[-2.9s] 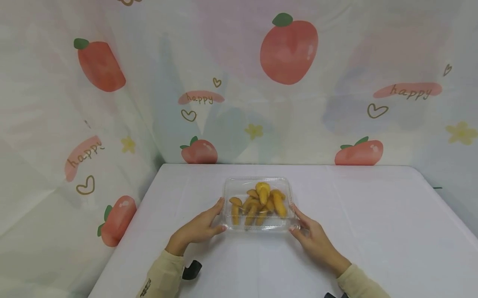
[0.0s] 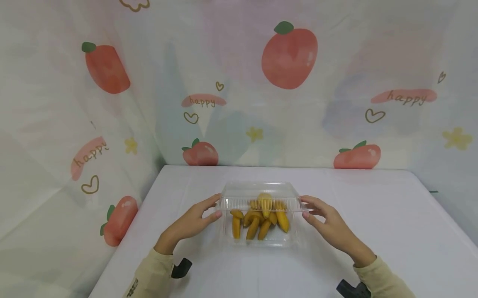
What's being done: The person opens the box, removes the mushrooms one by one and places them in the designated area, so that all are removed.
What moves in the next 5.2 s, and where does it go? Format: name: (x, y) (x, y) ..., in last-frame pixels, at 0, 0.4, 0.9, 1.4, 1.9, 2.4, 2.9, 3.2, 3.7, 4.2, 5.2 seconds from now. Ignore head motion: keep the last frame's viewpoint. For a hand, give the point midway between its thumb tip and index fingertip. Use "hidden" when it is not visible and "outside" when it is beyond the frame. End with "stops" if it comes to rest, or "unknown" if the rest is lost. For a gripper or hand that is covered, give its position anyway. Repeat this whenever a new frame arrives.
left hand: (231, 203) (228, 196) (228, 191) (230, 185) (233, 179) (233, 176) (233, 174) (234, 173) (236, 174) (237, 176) (237, 180)
right hand: (307, 205) (308, 200) (306, 193) (302, 188) (303, 184) (301, 182) (298, 181) (296, 181) (295, 182) (295, 183) (295, 186)

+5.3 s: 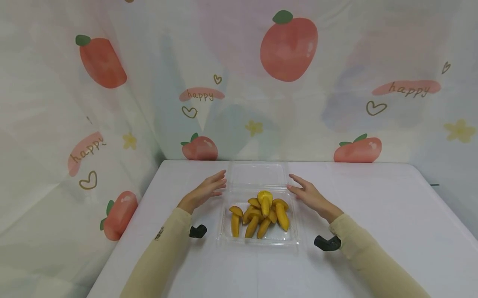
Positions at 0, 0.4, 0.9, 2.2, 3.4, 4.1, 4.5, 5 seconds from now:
yellow mushroom: (266, 204) (266, 204) (266, 204) (266, 204) (266, 202) (268, 196) (273, 192) (287, 186)
left hand: (234, 175) (227, 175) (225, 182) (236, 206) stops
right hand: (295, 181) (300, 179) (299, 183) (283, 195) (273, 206) (279, 201) (285, 191) (295, 185)

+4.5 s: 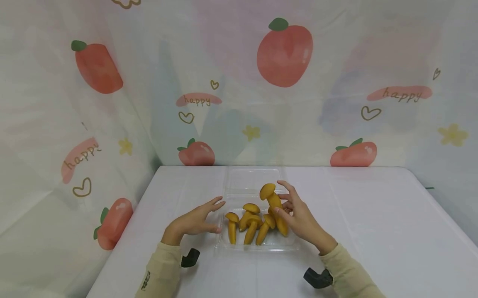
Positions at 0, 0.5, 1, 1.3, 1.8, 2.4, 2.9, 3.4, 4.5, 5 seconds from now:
yellow mushroom: (271, 196) (285, 190) (299, 187) (302, 187) (305, 192) (302, 201) stops
right hand: (283, 195) (293, 190) (306, 187) (310, 186) (313, 190) (309, 198) (308, 200) (309, 202) (313, 196) (305, 196)

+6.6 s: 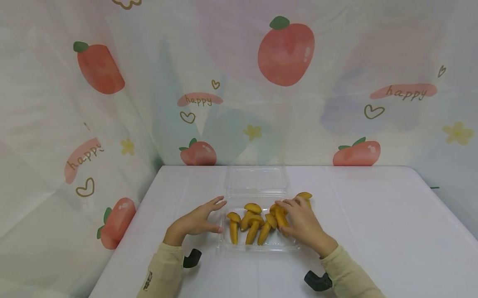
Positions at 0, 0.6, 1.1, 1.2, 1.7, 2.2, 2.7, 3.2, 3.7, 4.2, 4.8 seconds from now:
yellow mushroom: (280, 217) (281, 219) (282, 220) (282, 219) (282, 221) (281, 217) (286, 208) (288, 206) (294, 199) (295, 198) (308, 194)
right hand: (286, 214) (286, 218) (287, 216) (287, 215) (288, 211) (290, 206) (295, 197) (297, 196) (298, 191) (301, 191) (314, 187)

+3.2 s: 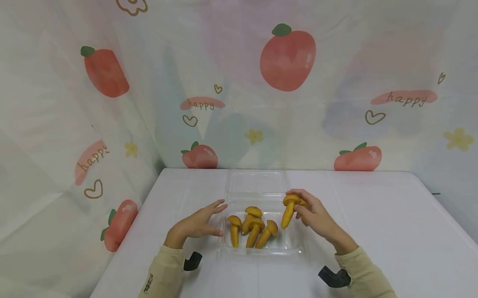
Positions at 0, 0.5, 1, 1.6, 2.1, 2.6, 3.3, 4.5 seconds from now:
yellow mushroom: (289, 209) (295, 202) (295, 201) (309, 198) (316, 196) (321, 198) (325, 201) (325, 208)
right hand: (297, 199) (299, 195) (302, 195) (315, 191) (323, 189) (329, 191) (332, 195) (331, 202)

